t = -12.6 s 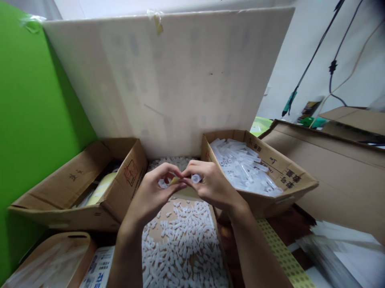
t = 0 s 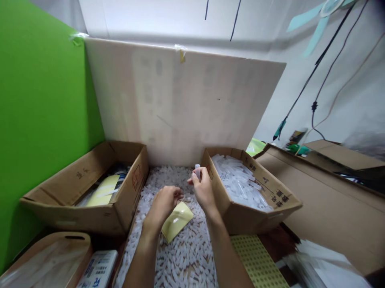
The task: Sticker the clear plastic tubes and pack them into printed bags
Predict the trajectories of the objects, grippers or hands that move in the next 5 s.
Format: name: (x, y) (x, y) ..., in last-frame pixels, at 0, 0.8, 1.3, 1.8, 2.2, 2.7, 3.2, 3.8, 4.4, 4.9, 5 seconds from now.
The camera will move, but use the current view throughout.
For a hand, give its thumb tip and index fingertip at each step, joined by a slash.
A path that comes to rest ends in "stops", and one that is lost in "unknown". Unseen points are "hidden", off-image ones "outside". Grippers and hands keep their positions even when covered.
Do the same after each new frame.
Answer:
clear plastic tube: (197, 172) (185, 200) (186, 198) (191, 190) (194, 186) (191, 188) stops
left hand: (180, 195)/(182, 201) (173, 201)/(178, 199) (177, 196)/(181, 199) (180, 193)/(183, 195) (180, 192)/(183, 194) (181, 190)/(184, 193) (182, 192)/(186, 193) (182, 193)/(186, 193) (177, 200)/(180, 200) (172, 191)/(176, 188) (171, 191)/(175, 189)
right hand: (192, 173)/(193, 175) (190, 204)/(186, 204) (186, 200)/(184, 200) (183, 186)/(184, 192) (197, 177)/(189, 185) (189, 182)/(194, 183) stops

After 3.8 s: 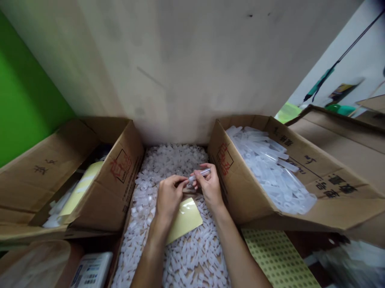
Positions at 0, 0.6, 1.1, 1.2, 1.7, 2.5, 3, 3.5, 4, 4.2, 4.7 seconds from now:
clear plastic tube: (199, 175) (201, 175) (201, 175) (200, 176) (198, 176) (195, 177) (191, 179) (189, 180) (188, 178) (188, 176) (189, 179)
left hand: (185, 181)/(190, 181) (180, 187)/(184, 186) (173, 178)/(178, 174) (172, 179)/(176, 176) (178, 182)/(177, 186) (177, 176)/(179, 178) (179, 175)/(181, 181) (186, 181)/(185, 179) (184, 180)/(183, 177) (183, 179)/(182, 176) (186, 181)/(185, 178)
right hand: (196, 170)/(202, 167) (197, 168)/(201, 168) (197, 168)/(201, 168) (197, 168)/(200, 168) (194, 171)/(198, 171) (193, 171)/(195, 173) (188, 178)/(189, 175) (196, 170)/(194, 178) (195, 170)/(195, 182) (197, 170)/(195, 172) (197, 168)/(193, 173)

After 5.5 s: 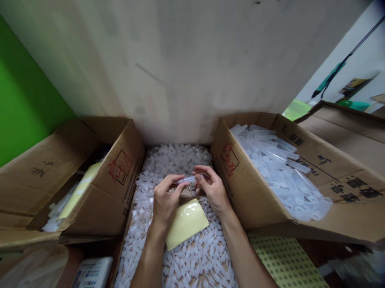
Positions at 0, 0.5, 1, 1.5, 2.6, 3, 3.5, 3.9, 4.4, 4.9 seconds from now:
small yellow sticker sheet: (186, 223) (186, 223) (186, 223) (189, 223) (177, 173) (179, 176) (185, 177) (189, 180) stops
clear plastic tube: (188, 180) (191, 179) (192, 182) (202, 173) (206, 181) (207, 182) (203, 183) (206, 182) stops
left hand: (187, 182)/(186, 179) (178, 174)/(180, 190) (183, 184)/(190, 182) (192, 205)/(184, 200) (187, 187)/(191, 178) (184, 186)/(194, 181) (185, 186)/(190, 183) (185, 183)/(194, 183) (180, 183)/(185, 183) (185, 183)/(187, 185)
right hand: (195, 174)/(193, 172) (190, 180)/(191, 176) (197, 175)/(201, 187) (199, 173)/(200, 170) (194, 180)/(194, 187) (196, 180)/(196, 189) (191, 182)/(189, 190) (194, 178)/(191, 186) (191, 180)/(189, 182) (190, 181)/(191, 181)

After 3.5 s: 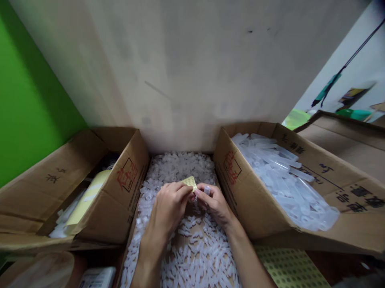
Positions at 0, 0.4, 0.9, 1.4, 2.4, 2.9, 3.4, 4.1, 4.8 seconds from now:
small yellow sticker sheet: (189, 184) (193, 187) (191, 187) (191, 189) (195, 198) (189, 209) (185, 209) (189, 206) (158, 216)
clear plastic tube: (206, 191) (210, 190) (210, 191) (213, 190) (215, 190) (209, 195) (207, 195) (203, 196) (202, 198)
left hand: (189, 193)/(193, 191) (188, 190)/(197, 190) (183, 191)/(188, 191) (189, 190)/(191, 192) (192, 188)/(196, 187) (187, 189)/(190, 193) (185, 191)/(188, 196) (192, 192)/(194, 197) (199, 193)/(200, 198)
right hand: (194, 190)/(193, 198) (197, 185)/(195, 194) (195, 188)/(193, 190) (194, 189)/(194, 188) (197, 186)/(196, 188) (189, 192)/(189, 194) (188, 193)/(187, 195) (188, 191)/(188, 199) (190, 192)/(188, 203)

